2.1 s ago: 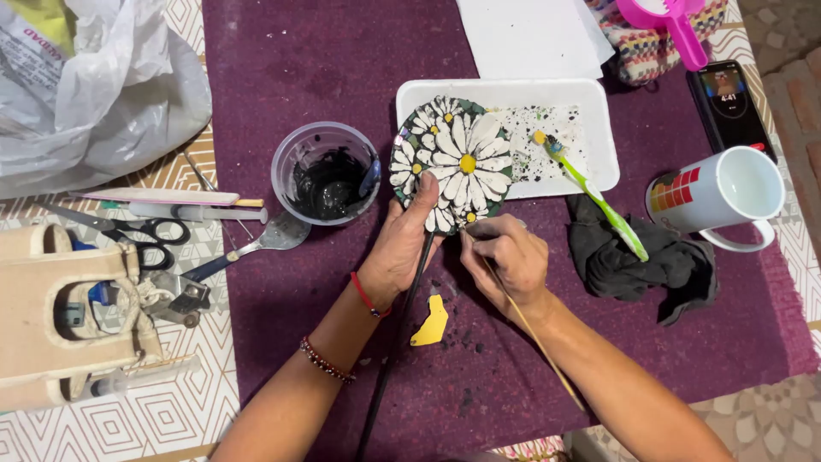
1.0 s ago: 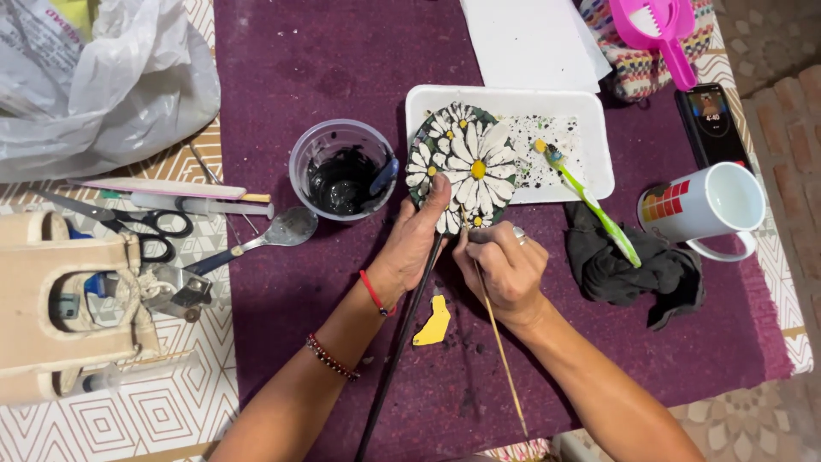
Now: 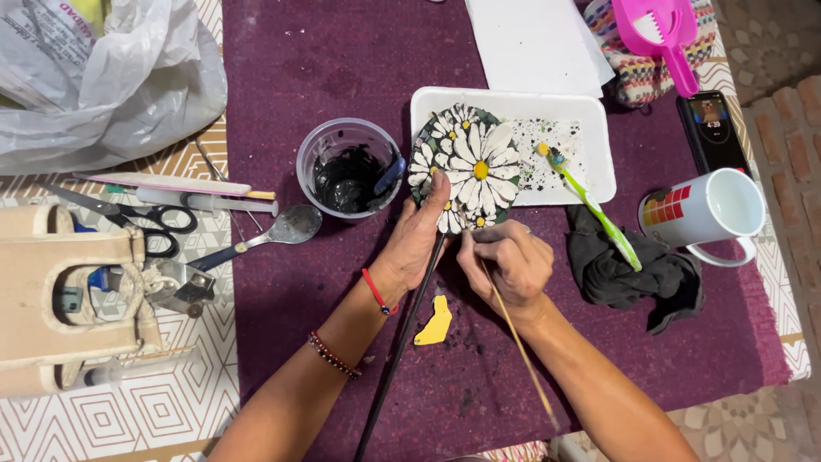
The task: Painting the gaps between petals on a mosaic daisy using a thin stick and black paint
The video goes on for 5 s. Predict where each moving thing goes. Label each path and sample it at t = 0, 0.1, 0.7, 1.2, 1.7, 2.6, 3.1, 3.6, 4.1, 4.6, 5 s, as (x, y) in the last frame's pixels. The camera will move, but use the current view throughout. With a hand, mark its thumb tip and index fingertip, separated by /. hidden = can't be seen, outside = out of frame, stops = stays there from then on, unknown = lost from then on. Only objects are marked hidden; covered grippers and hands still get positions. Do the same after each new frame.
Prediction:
thin wooden skewer: (512, 327) (513, 319) (514, 316) (520, 313) (522, 314) (523, 320) (522, 320) (530, 332) (527, 337) (542, 333) (544, 335)
left hand: (442, 175)/(430, 189) (439, 171)/(428, 186) (434, 172)/(443, 173) (408, 185)/(439, 173) (408, 177)/(437, 163) (411, 167)/(445, 155) (411, 165)/(449, 156) (411, 159)/(454, 149) stops
right hand: (465, 232)/(476, 251) (468, 224)/(477, 244) (461, 234)/(473, 246) (468, 225)/(480, 241) (460, 229)/(474, 242) (463, 233)/(478, 251) (470, 229)/(485, 249) (475, 235)/(490, 257) (478, 240)/(492, 261) stops

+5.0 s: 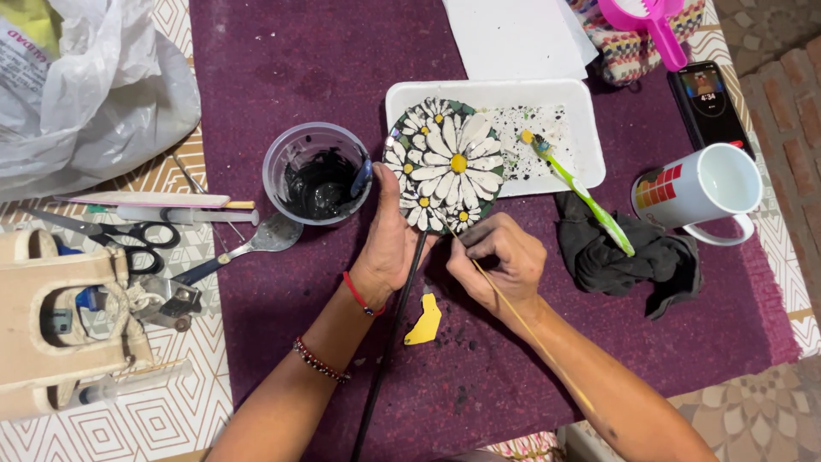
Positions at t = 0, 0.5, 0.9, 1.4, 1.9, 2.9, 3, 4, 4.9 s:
thin wooden skewer: (527, 329) (531, 328) (527, 320) (521, 319) (510, 313) (503, 315) (505, 309) (528, 329) (521, 324)
left hand: (380, 160)/(427, 144) (381, 159)/(430, 145) (380, 159)/(428, 143) (379, 158)/(430, 144) (381, 163)/(426, 151) (391, 173)/(425, 157) (393, 173)/(424, 157) (382, 167)/(435, 151) (379, 167)/(428, 151)
right hand: (452, 237)/(473, 259) (449, 236)/(473, 257) (446, 234)/(465, 253) (444, 233)/(462, 254) (441, 225)/(455, 240) (434, 232)/(446, 242) (435, 225)/(448, 238) (441, 233)/(462, 255) (447, 224)/(462, 245)

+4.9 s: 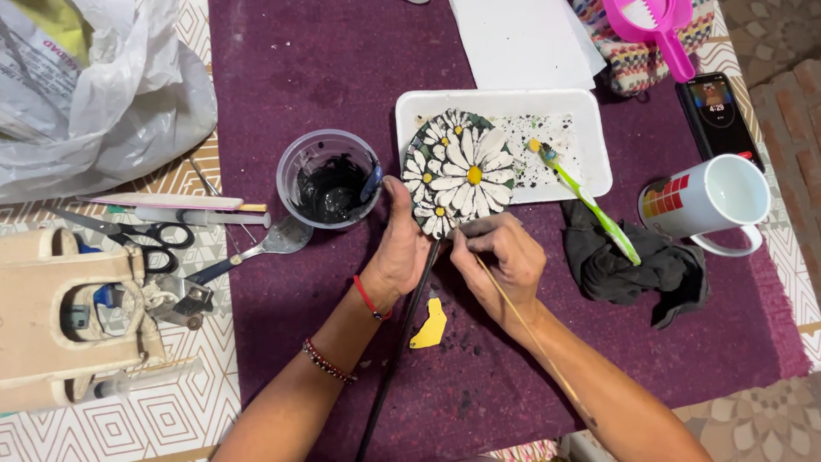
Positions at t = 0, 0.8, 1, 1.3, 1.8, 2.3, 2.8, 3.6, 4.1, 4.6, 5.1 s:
thin wooden skewer: (526, 329) (519, 329) (520, 330) (519, 329) (543, 322) (552, 318) (600, 296) (570, 316) (558, 326) (559, 338) (561, 339)
right hand: (455, 229)/(469, 249) (453, 232)/(471, 254) (457, 232)/(473, 253) (454, 236)/(470, 254) (457, 243)/(477, 261) (461, 243)/(483, 262) (527, 226)/(549, 245) (483, 239)/(506, 257) (470, 253)/(494, 272) stops

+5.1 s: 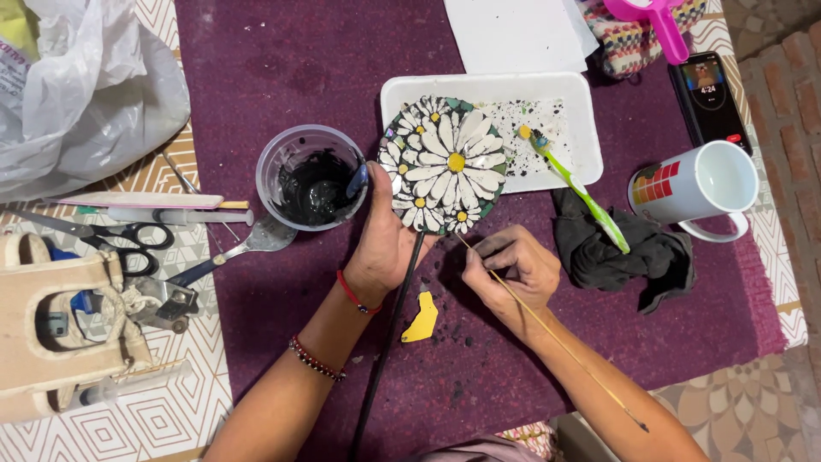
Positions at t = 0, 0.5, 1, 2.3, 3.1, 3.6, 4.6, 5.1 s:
thin wooden skewer: (550, 331) (559, 327) (550, 324) (561, 330) (588, 252) (581, 254) (572, 254) (571, 254)
right hand: (465, 247)/(489, 269) (472, 240)/(496, 265) (459, 251)/(483, 267) (473, 242)/(497, 266) (509, 221)/(534, 233) (501, 224)/(527, 235) (486, 233)/(512, 239) (485, 229)/(510, 234)

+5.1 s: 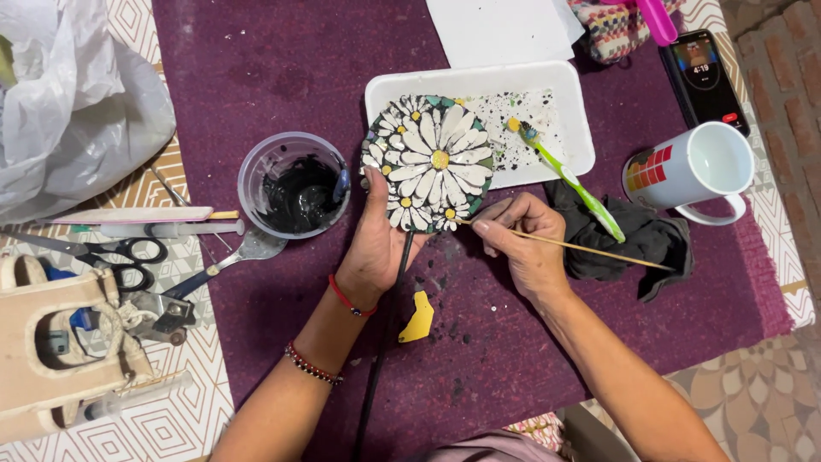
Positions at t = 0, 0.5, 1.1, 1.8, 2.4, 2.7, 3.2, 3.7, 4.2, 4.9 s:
thin wooden skewer: (564, 245) (561, 268) (562, 249) (585, 256) (583, 256) (583, 251) (587, 242) (591, 240) (594, 241) (586, 235)
right hand: (477, 224)/(502, 228) (468, 231)/(496, 240) (479, 220)/(503, 231) (505, 207)/(527, 222) (499, 210)/(525, 224) (501, 207)/(525, 221) (510, 195)/(535, 211) (514, 196)/(538, 210) (509, 202)/(535, 215) (507, 197)/(533, 210)

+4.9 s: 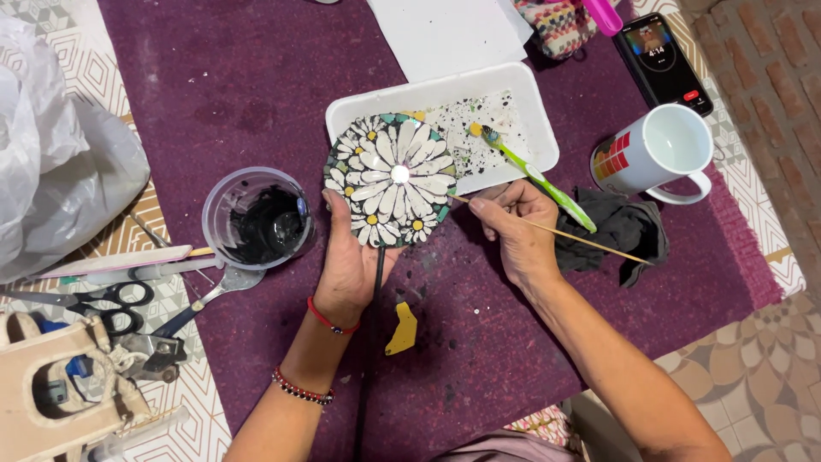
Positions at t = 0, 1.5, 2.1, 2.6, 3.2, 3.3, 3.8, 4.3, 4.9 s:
thin wooden skewer: (553, 230) (546, 264) (548, 264) (550, 262) (557, 256) (553, 256) (552, 256) (556, 256) hidden
left hand: (324, 180)/(376, 161) (333, 177)/(376, 159) (332, 178)/(376, 159) (333, 181)/(376, 163) (333, 179)/(377, 161) (332, 179)/(376, 162) (333, 181)/(376, 163) (333, 178)/(378, 162) (345, 185)/(383, 170)
right hand: (473, 201)/(500, 211) (466, 205)/(486, 220) (467, 206)/(488, 223) (471, 203)/(491, 219) (474, 200)/(495, 216) (479, 199)/(500, 214) (464, 203)/(488, 217) (468, 202)/(491, 215) (490, 201)/(534, 173)

